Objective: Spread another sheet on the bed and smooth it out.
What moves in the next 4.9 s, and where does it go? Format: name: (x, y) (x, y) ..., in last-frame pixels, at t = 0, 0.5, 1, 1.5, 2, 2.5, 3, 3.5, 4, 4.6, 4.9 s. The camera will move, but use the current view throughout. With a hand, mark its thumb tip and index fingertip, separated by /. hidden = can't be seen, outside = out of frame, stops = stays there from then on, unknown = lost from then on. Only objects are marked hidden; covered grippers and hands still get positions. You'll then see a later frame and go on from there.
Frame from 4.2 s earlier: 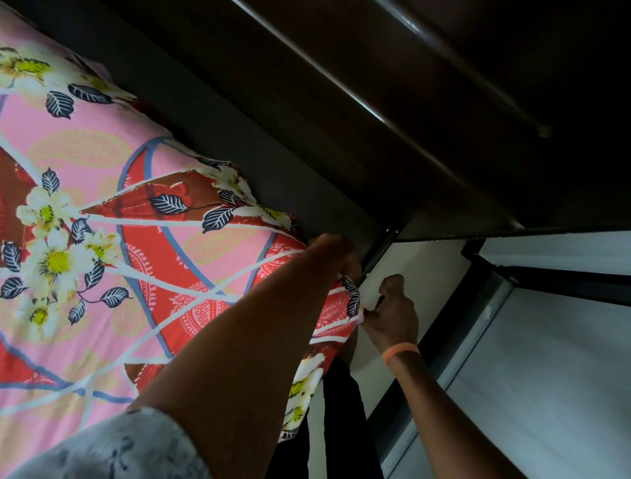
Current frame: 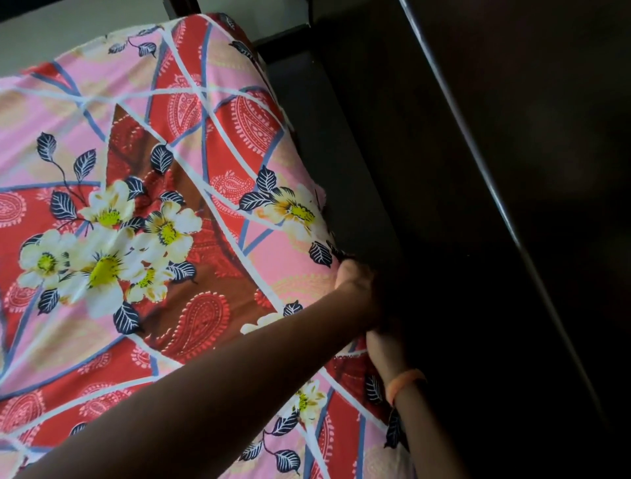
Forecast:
pink and red floral bedsheet: (148, 247) (129, 222) (106, 192) (125, 205) (116, 230) (105, 263) outside stops

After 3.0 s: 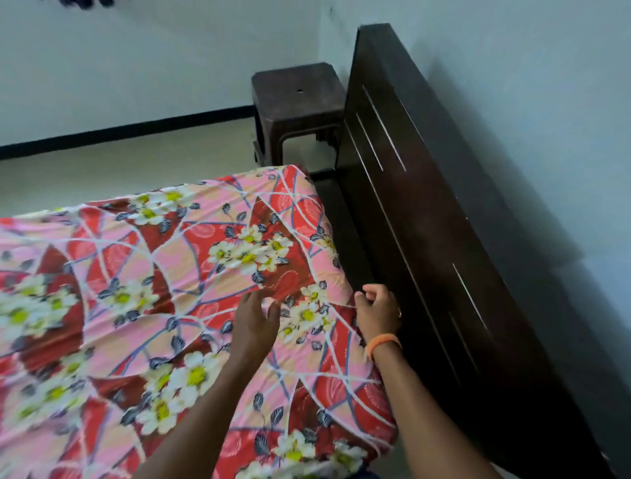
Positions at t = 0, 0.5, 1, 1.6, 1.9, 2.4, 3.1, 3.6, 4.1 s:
pink and red floral bedsheet: (168, 326) (168, 326) (168, 326) (168, 326) (168, 326) (168, 326) (168, 326) (168, 326) outside
left hand: (275, 304)/(272, 296) (96, 476)/(106, 477) outside outside unknown
right hand: (357, 293)/(360, 290) (224, 391)/(224, 386) outside outside outside outside outside outside outside

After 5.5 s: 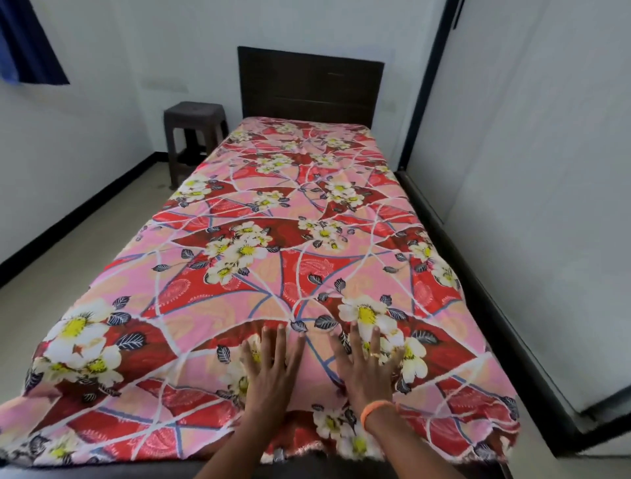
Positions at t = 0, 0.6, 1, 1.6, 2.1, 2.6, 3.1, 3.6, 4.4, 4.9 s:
pink and red floral bedsheet: (291, 227) (284, 230) (282, 232) (293, 243) (295, 235) (297, 230) (296, 231) (303, 233) (304, 232) (299, 233)
left hand: (278, 400)/(295, 342) (346, 384)/(348, 327) (417, 389)/(402, 328) (489, 391)/(456, 328) (500, 399)/(493, 397) (521, 392)/(536, 396) (506, 416)/(505, 422) (499, 416)/(506, 423) (497, 414)/(506, 406) (443, 379)/(453, 380)
right hand: (366, 383)/(339, 337) (362, 359)/(369, 330) (500, 361)/(504, 371) (514, 386)/(509, 391) (506, 425)/(502, 433) (491, 360)/(485, 373) (493, 384)/(496, 395) (516, 434)/(502, 414) (506, 409)/(495, 390) (486, 406)/(480, 409)

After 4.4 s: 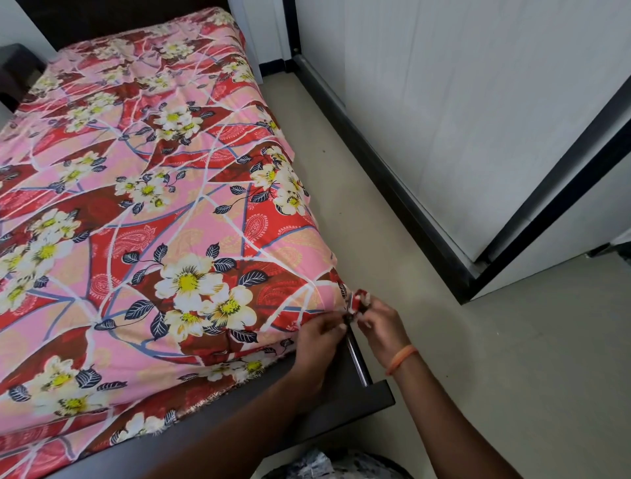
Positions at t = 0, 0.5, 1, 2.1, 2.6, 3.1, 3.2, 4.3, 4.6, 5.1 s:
pink and red floral bedsheet: (143, 193) (147, 193) (140, 190) (134, 195) (134, 201) (129, 206) (128, 206) (122, 210) (121, 219) (78, 241)
left hand: (339, 329)/(346, 318) (296, 310)/(314, 302) (310, 326)/(317, 320) (319, 324)/(328, 325) (308, 327)/(313, 334) (306, 369)/(307, 342) (307, 368)/(305, 342) (249, 393)/(238, 359) (254, 378)/(236, 354) (188, 425)/(191, 393)
right hand: (352, 319)/(344, 302) (351, 313)/(347, 317) (348, 280)/(317, 283) (368, 297)/(323, 301) (349, 297)/(327, 300) (315, 353)/(309, 339) (317, 357)/(308, 333) (260, 379)/(257, 353) (254, 374)/(254, 349) (221, 402)/(237, 373)

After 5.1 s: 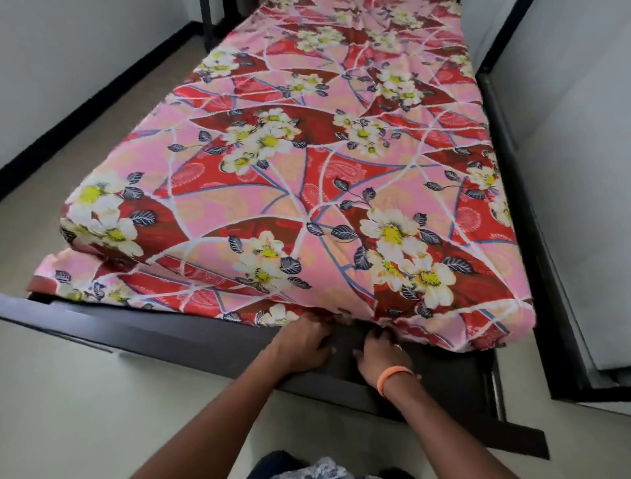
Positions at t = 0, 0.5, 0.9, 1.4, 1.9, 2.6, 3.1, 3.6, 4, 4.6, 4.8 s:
pink and red floral bedsheet: (320, 148) (304, 143) (326, 143) (310, 134) (271, 129) (240, 125) (221, 124) (168, 146) (158, 147) (110, 153) (110, 153)
left hand: (331, 350)/(335, 325) (314, 346)/(308, 302) (291, 333)/(298, 312) (259, 318)/(253, 288) (214, 307)/(218, 288) (190, 294)/(184, 274) (141, 280)/(145, 262) (110, 287)/(87, 258) (113, 283)/(116, 255) (60, 268)/(57, 282) (65, 267)/(64, 262)
right hand: (356, 348)/(370, 333) (311, 330)/(327, 308) (301, 331)/(328, 312) (263, 314)/(271, 295) (245, 321)/(265, 298) (191, 309)/(213, 286) (144, 285)/(151, 261) (124, 291)/(146, 267) (64, 302)/(127, 262) (78, 292)/(112, 282) (65, 290)/(101, 277)

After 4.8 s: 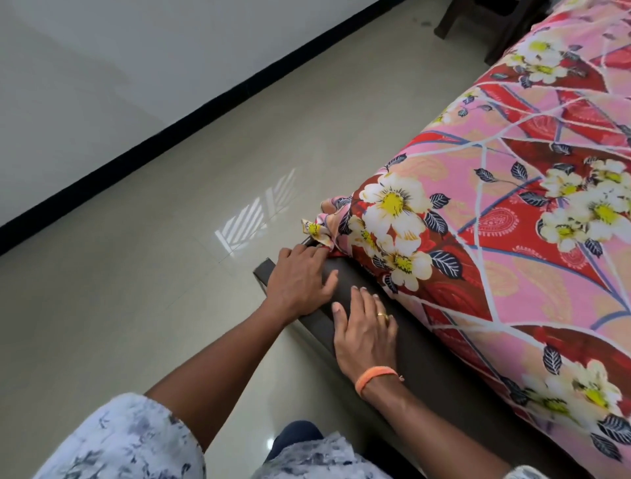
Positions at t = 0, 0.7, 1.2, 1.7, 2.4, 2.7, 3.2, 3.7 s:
pink and red floral bedsheet: (527, 227) (486, 221) (464, 159) (444, 151) (439, 172) (441, 170) (441, 181) (440, 150)
left hand: (336, 269)/(325, 254) (337, 268)/(326, 236) (323, 250)/(316, 216) (329, 243)/(337, 230) (335, 249)/(338, 241) (339, 232)/(347, 225) (343, 230)/(357, 223) (339, 241)/(346, 231)
right hand: (338, 302)/(353, 287) (341, 305)/(357, 281) (329, 227)/(328, 197) (333, 231)/(341, 216) (328, 228)/(352, 225) (329, 224)/(348, 223) (330, 221)/(350, 222) (325, 224)/(345, 226)

